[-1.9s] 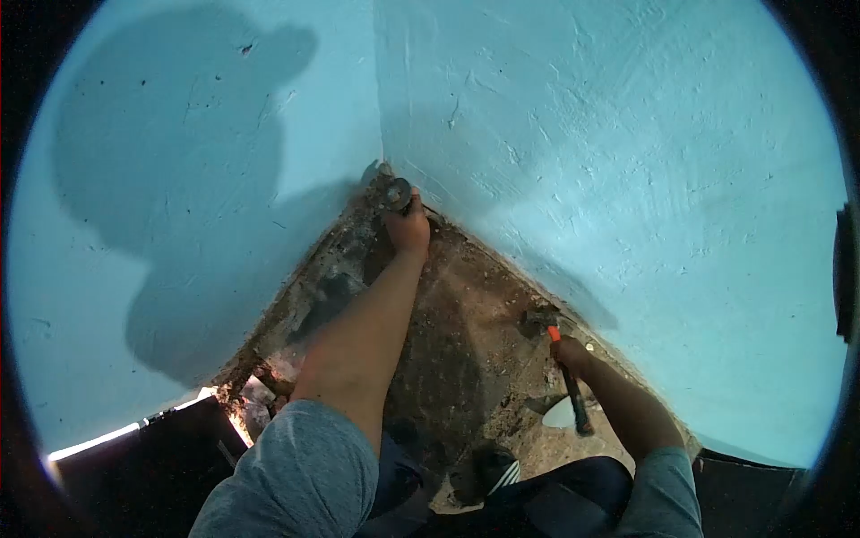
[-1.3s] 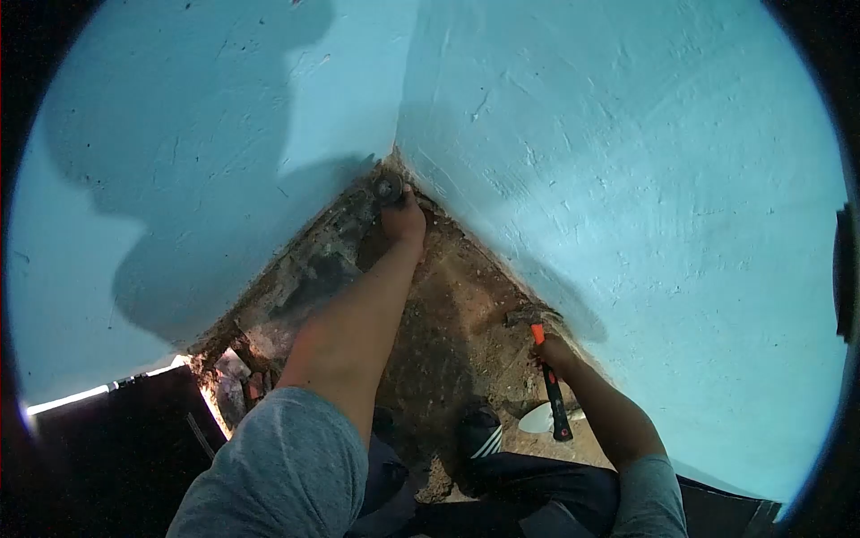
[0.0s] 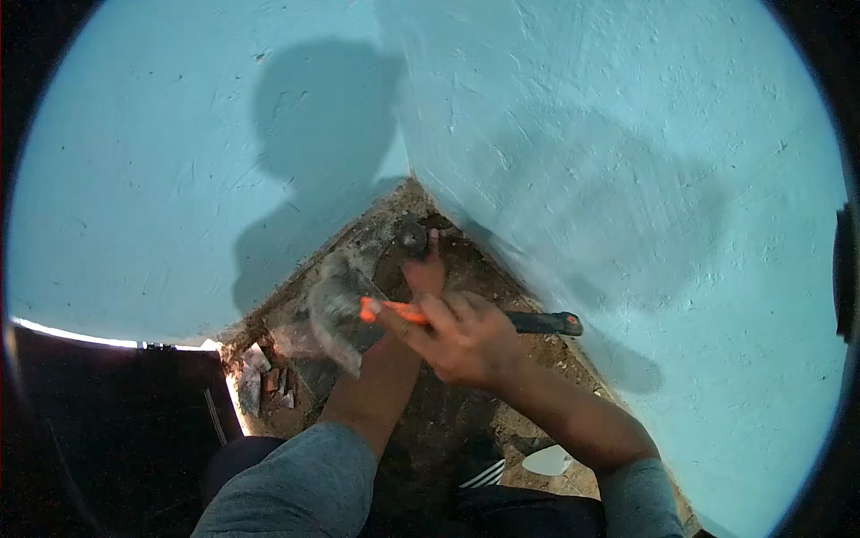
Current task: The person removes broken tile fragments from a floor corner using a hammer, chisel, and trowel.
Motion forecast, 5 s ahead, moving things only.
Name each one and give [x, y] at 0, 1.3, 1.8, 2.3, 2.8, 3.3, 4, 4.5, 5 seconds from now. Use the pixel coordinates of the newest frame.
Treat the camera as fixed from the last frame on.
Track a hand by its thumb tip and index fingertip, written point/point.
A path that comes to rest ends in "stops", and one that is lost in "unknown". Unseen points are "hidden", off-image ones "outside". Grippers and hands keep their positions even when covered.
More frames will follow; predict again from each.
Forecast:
claw hammer with orange and black handle: [430, 317] [533, 371] [534, 373] [528, 371] [548, 363] [545, 367] [545, 371] [541, 373] [535, 372]
chisel with black hand guard: [414, 238] [412, 214] [410, 252] [419, 263] [453, 286] [449, 276] [455, 280] [447, 277] [453, 278]
left hand: [438, 233]/[421, 237] [434, 221]/[416, 228] [414, 240]/[405, 245] [398, 265]/[414, 266] [481, 319]/[467, 312] [458, 298]/[437, 297] [465, 288]/[441, 296] [453, 285]/[446, 287] [450, 285]/[453, 301]
right hand: [426, 331]/[382, 305] [531, 376]/[530, 349] [527, 371]/[530, 345] [519, 372]/[523, 350] [543, 360]/[547, 340] [540, 362]/[548, 343] [539, 364]/[546, 348] [536, 367]/[543, 352] [529, 368]/[535, 360]

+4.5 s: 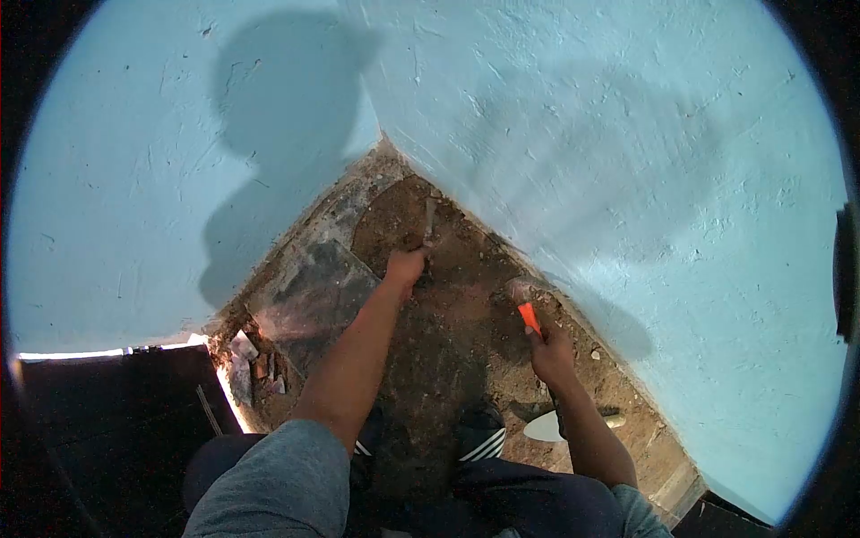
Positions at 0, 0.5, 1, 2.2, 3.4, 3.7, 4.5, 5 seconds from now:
claw hammer with orange and black handle: [536, 335] [529, 334] [525, 336] [481, 358] [484, 327] [485, 362] [497, 323] [481, 332]
right hand: [530, 329]/[536, 312] [522, 330]/[528, 321] [519, 335]/[525, 324] [465, 378]/[461, 368] [467, 342]/[463, 335] [467, 378]/[459, 374] [481, 328]/[469, 309] [456, 340]/[453, 323]

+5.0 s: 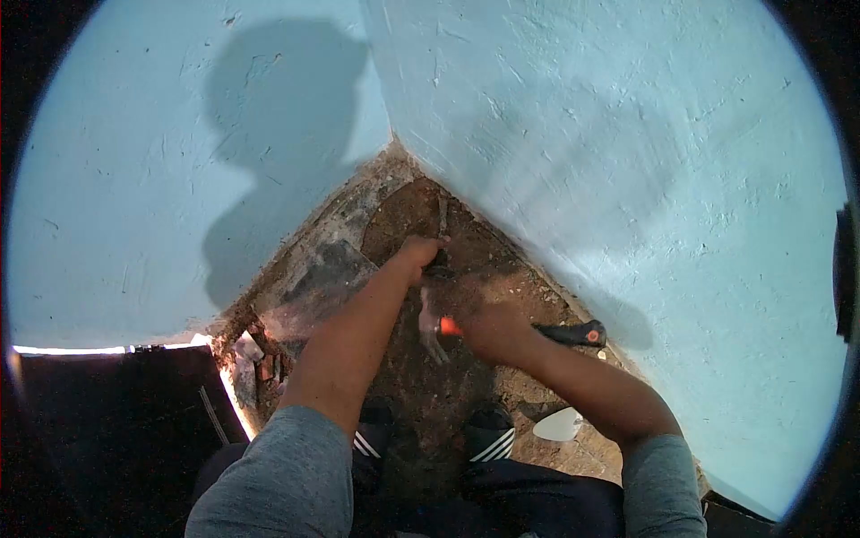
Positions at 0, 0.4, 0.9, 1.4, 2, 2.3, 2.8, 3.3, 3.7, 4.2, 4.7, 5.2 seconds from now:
claw hammer with orange and black handle: [494, 330] [516, 315] [521, 345] [521, 348] [525, 349] [519, 367] [509, 377] [505, 385] [523, 354] [522, 354] [537, 348] [534, 359]
chisel with black hand guard: [442, 238] [442, 237] [445, 248] [415, 251] [458, 254] [459, 254] [458, 254] [458, 252] [455, 253] [460, 253] [462, 252] [478, 275]
left hand: [444, 238]/[442, 252] [446, 237]/[442, 248] [449, 257]/[449, 266] [431, 249]/[431, 264] [465, 262]/[456, 272] [469, 257]/[461, 275] [467, 256]/[448, 269] [465, 253]/[457, 271] [456, 258]/[453, 268] [472, 256]/[456, 271] [470, 244]/[466, 258] [480, 288]/[469, 278]
right hand: [470, 338]/[467, 322] [500, 323]/[494, 307] [511, 355]/[502, 344] [509, 355]/[502, 343] [512, 361]/[510, 351] [501, 383]/[493, 377] [490, 397]/[489, 389] [494, 398]/[489, 391] [501, 369]/[493, 358] [502, 369]/[499, 362] [521, 358]/[520, 351] [512, 370]/[516, 362]

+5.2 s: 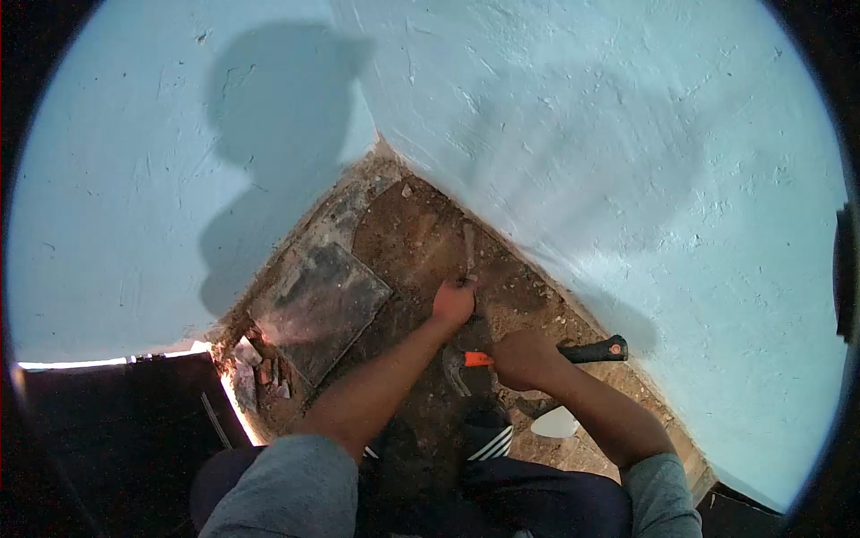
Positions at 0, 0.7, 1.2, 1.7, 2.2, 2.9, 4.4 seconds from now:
claw hammer with orange and black handle: [527, 356] [505, 375] [489, 388] [488, 337] [499, 353] [530, 367] [566, 386]
chisel with black hand guard: [470, 272] [464, 267] [473, 269] [474, 259] [474, 256] [473, 254] [455, 270]
left hand: [473, 286]/[462, 275] [466, 273]/[465, 290] [471, 268]/[483, 277] [472, 256]/[487, 269] [471, 254]/[486, 267] [480, 254]/[490, 263] [466, 265]/[460, 271]
right hand: [504, 368]/[508, 361] [506, 379]/[501, 367] [516, 395]/[512, 378] [539, 346]/[539, 341] [539, 355]/[538, 346] [561, 366]/[564, 361] [575, 382]/[581, 367]

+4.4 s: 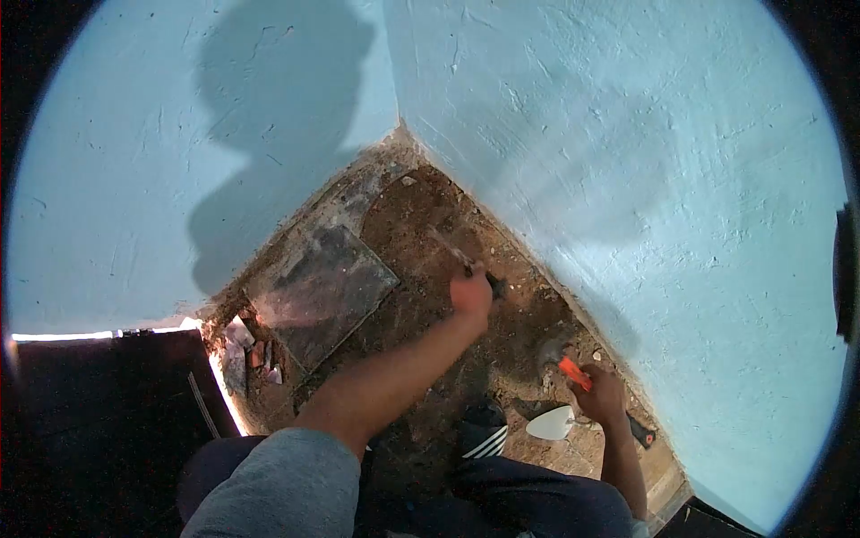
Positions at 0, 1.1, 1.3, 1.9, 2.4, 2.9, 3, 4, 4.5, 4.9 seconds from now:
claw hammer with orange and black handle: [591, 387] [646, 410] [646, 410] [646, 410] hidden hidden hidden hidden hidden hidden
chisel with black hand guard: [469, 265] [469, 310] [432, 303] [473, 387] [488, 374] [486, 375] [487, 376] [514, 382] [508, 388] [519, 380]
pointed metal trowel: [562, 424] [566, 431] [567, 335] [472, 220] [419, 251] [477, 224] [479, 222] [431, 181] [406, 208] [375, 246]
left hand: [481, 261]/[472, 267] [485, 324]/[467, 323] [451, 314]/[448, 325] [493, 402]/[486, 418] [511, 391]/[505, 412] [510, 405]/[495, 403] [512, 403]/[497, 404] [536, 407]/[513, 393] [532, 418]/[516, 394] [537, 424]/[517, 384]
right hand: [576, 385]/[583, 371] [576, 440]/[579, 436] [567, 371]/[569, 359] [488, 255]/[489, 252] [455, 295]/[463, 276] [478, 299]/[499, 253] [480, 297]/[500, 253] [439, 240]/[446, 222] [419, 269]/[430, 242] [426, 310]/[421, 275]

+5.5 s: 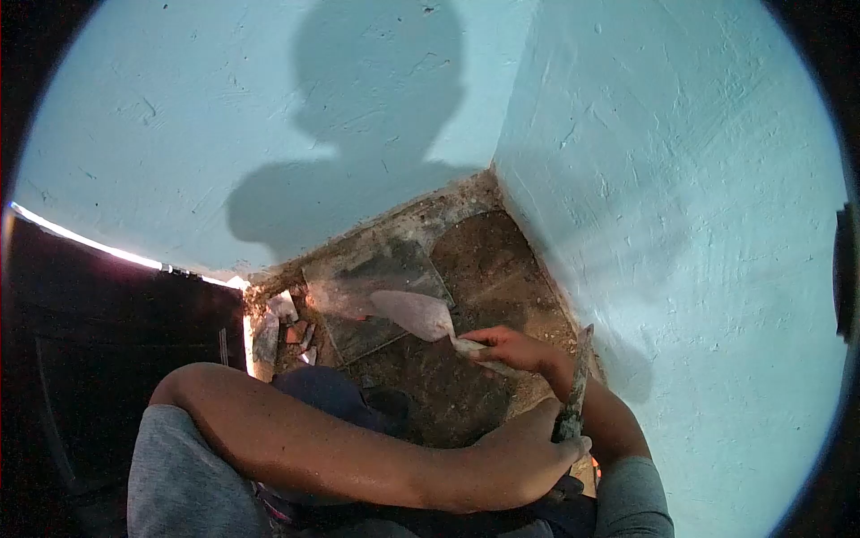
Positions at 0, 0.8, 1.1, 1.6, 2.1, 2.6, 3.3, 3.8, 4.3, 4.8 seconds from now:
claw hammer with orange and black handle: [624, 423] [624, 423] [624, 423] [624, 423] [624, 423] [624, 423] [624, 423] [624, 423] [624, 423] [657, 451]
chisel with black hand guard: [571, 413] [577, 397] [589, 398] [588, 404] [590, 410] [573, 410] [580, 419] [567, 419] [509, 368] [509, 322]
pointed metal trowel: [425, 319] [431, 255] [459, 233] [433, 267] [404, 256] [421, 271] [419, 261] [390, 362] [532, 410] [548, 433]
left hand: [587, 438]/[564, 418] [595, 422]/[564, 418] [602, 423]/[570, 402] [604, 431]/[572, 417] [605, 448]/[574, 434] [593, 451]/[563, 435] [596, 463]/[564, 426] [579, 433]/[565, 417] [524, 380]/[501, 369] [529, 332]/[514, 319]
right hand: [472, 351]/[463, 347] [443, 281]/[439, 280] [444, 256]/[446, 252] [415, 311]/[425, 300] [403, 288]/[400, 292] [413, 311]/[416, 304] [405, 289]/[412, 291] [424, 403]/[417, 377] [544, 453]/[547, 436] [598, 449]/[603, 445]

